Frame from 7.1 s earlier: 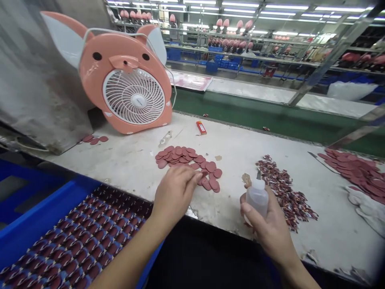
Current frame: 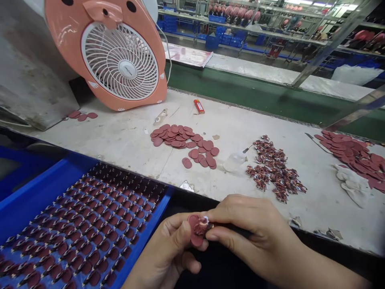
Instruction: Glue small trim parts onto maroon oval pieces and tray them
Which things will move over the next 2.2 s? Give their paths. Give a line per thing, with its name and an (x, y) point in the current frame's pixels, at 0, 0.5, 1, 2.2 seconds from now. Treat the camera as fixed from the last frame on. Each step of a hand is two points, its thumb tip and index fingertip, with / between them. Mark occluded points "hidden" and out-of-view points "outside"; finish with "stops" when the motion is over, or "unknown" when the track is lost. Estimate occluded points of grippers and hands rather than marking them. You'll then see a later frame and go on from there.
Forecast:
maroon oval piece: (196, 230) (197, 228) (198, 228) (185, 224)
small maroon and white trim part: (203, 224) (203, 229) (202, 230) (190, 223)
left hand: (194, 223)/(200, 234) (197, 217)/(206, 229) (200, 218)/(208, 224) (181, 215)/(190, 218)
right hand: (208, 233)/(197, 227) (210, 236)/(192, 228) (209, 236)/(198, 232) (198, 243)/(190, 209)

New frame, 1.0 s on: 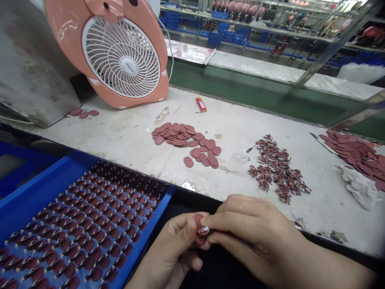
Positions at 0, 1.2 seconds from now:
maroon oval piece: (200, 229) (187, 224)
small maroon and white trim part: (204, 231) (191, 223)
left hand: (202, 219)/(210, 225) (183, 215)/(191, 218)
right hand: (212, 238)/(201, 233) (201, 245)/(193, 210)

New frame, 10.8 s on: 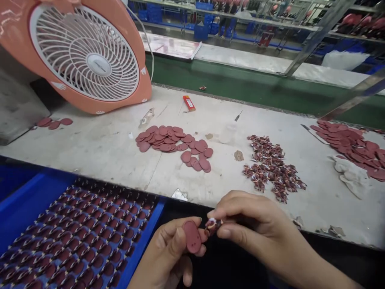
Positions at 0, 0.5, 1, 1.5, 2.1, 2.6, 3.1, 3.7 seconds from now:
maroon oval piece: (192, 238) (193, 240) (191, 237) (190, 237) (190, 238) (187, 236) (184, 238) (175, 245)
small maroon and white trim part: (212, 226) (199, 233) (195, 231) (195, 233) (195, 237) (191, 238) (188, 241) (179, 250)
left hand: (190, 227)/(202, 233) (190, 228)/(199, 246) (189, 226)/(197, 241) (187, 224)/(195, 237) (189, 226)/(198, 231) (187, 225)/(193, 225) (184, 227)/(191, 227) (175, 235)/(184, 234)
right hand: (216, 229)/(211, 222) (202, 237)/(197, 233) (200, 236)/(195, 232) (199, 238)/(195, 234) (201, 240)/(195, 238) (198, 239)/(193, 240) (195, 242)/(191, 243) (186, 251)/(182, 254)

